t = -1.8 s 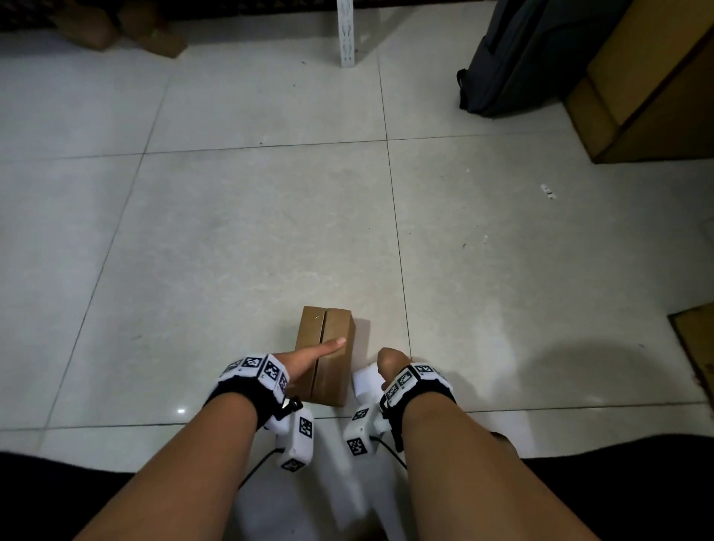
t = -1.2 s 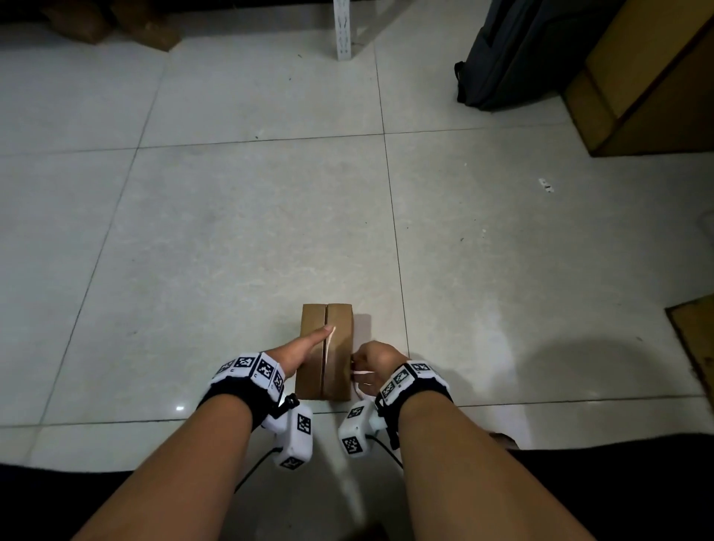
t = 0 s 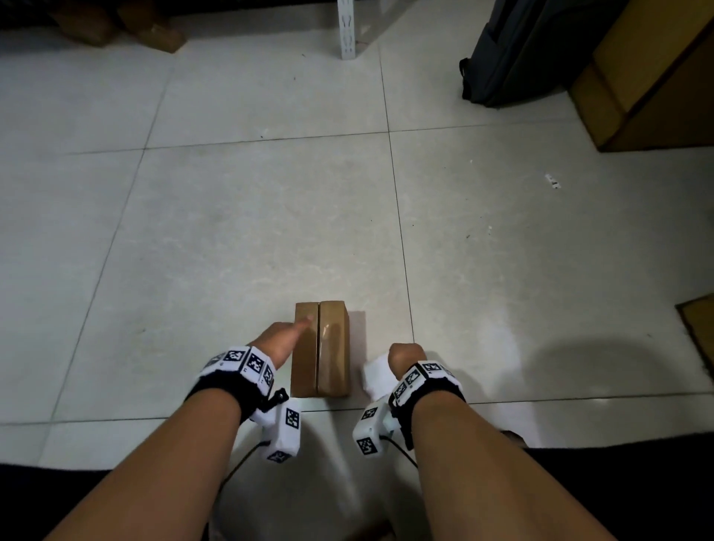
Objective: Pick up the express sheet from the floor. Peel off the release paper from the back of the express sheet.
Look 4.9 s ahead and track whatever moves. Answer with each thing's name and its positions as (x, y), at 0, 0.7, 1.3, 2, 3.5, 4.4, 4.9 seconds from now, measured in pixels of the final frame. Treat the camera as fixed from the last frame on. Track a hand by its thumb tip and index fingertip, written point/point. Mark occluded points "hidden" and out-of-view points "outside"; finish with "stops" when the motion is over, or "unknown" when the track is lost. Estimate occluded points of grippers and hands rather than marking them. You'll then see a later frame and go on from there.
small brown cardboard box: (321, 348) (323, 349) (322, 347) (347, 359) (338, 364) stops
white express sheet with barcodes: (378, 376) (378, 363) (382, 353) (410, 320) (343, 287) (325, 274) (381, 280)
left hand: (315, 315)/(307, 331) (336, 351)/(313, 331) (332, 352)/(324, 341) (331, 362)/(315, 354) (330, 254)/(316, 239) (310, 257)/(322, 260) (288, 295)/(294, 299)
right hand: (389, 362)/(393, 359) (387, 368)/(396, 364) (382, 364)/(379, 371) (417, 338)/(420, 331) (354, 233)/(345, 246) (331, 245)/(343, 282) (408, 273)/(403, 290)

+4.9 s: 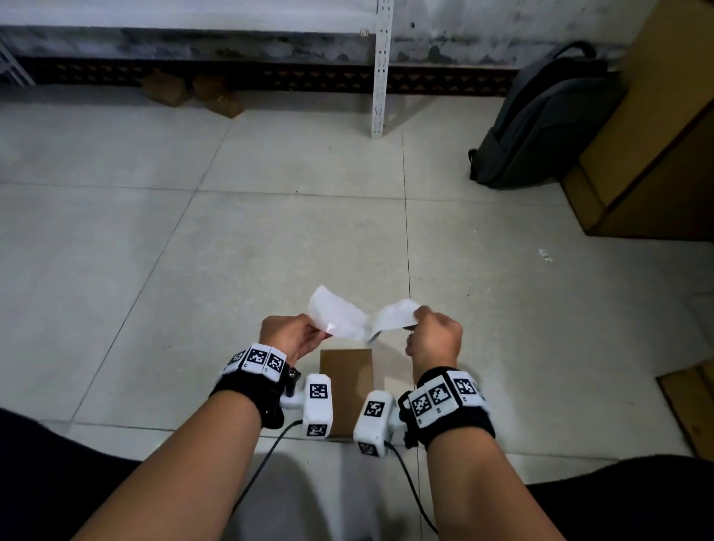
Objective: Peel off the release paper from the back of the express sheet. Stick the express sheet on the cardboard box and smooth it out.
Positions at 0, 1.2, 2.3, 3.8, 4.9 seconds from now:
white express sheet with barcodes: (395, 317) (376, 321) (366, 346) (369, 357) (373, 381)
white release paper: (338, 315) (317, 344) (269, 356) stops
left hand: (316, 323)/(320, 326) (317, 360)/(314, 358) (329, 349)/(324, 356) (338, 369)/(336, 367) (299, 369)/(295, 358)
right hand: (416, 314)/(412, 326) (396, 318)/(385, 324) (381, 344)/(368, 345) (391, 360)/(385, 357) (385, 368)/(392, 351)

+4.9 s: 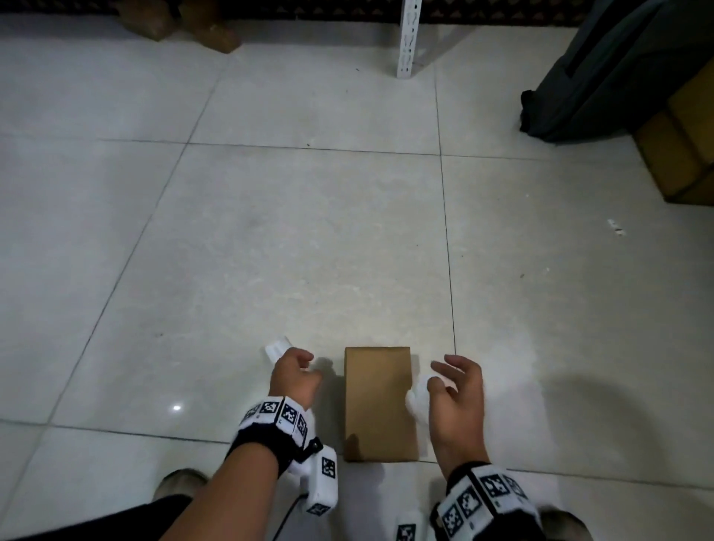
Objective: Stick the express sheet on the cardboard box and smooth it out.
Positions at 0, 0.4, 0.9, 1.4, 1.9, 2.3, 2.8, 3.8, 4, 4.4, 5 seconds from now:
white express sheet with barcodes: (421, 397) (406, 391) (399, 393) (390, 390) (381, 394) (375, 411) (376, 401) (374, 397) (376, 397) stops
left hand: (319, 371)/(314, 357) (395, 373)/(397, 333) (388, 378)/(388, 367) (385, 385)/(379, 368) (363, 364)/(368, 374) (365, 380)/(361, 376) (360, 359)/(361, 369) (359, 362)/(363, 367) (360, 363)/(364, 368) (362, 361)/(355, 372) (375, 420)/(365, 358)
right hand: (436, 380)/(446, 358) (419, 359)/(432, 348) (383, 372)/(397, 365) (398, 394)/(394, 393) (393, 420)/(391, 402) (375, 442)/(368, 386) (369, 428)/(383, 364) (369, 420)/(389, 357) (372, 420)/(395, 357) (369, 424)/(389, 365) (381, 415)/(394, 369)

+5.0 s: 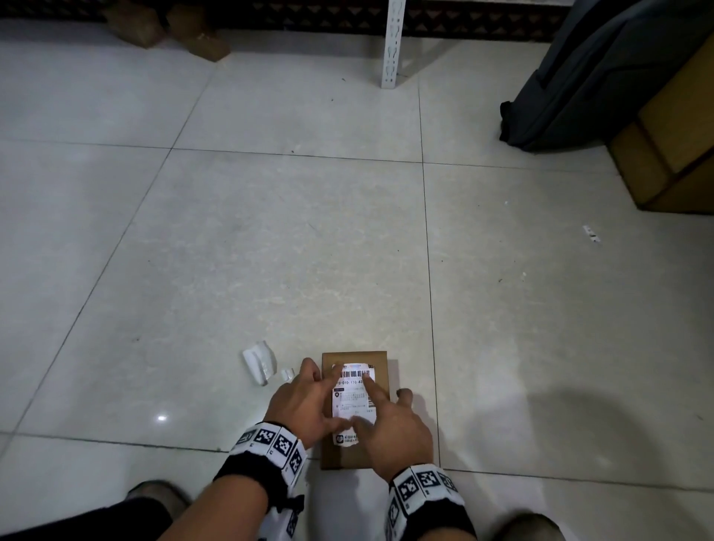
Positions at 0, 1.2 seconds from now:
left hand: (348, 423)/(341, 361) (338, 440)/(343, 357)
right hand: (354, 418)/(369, 372) (377, 436)/(373, 363)

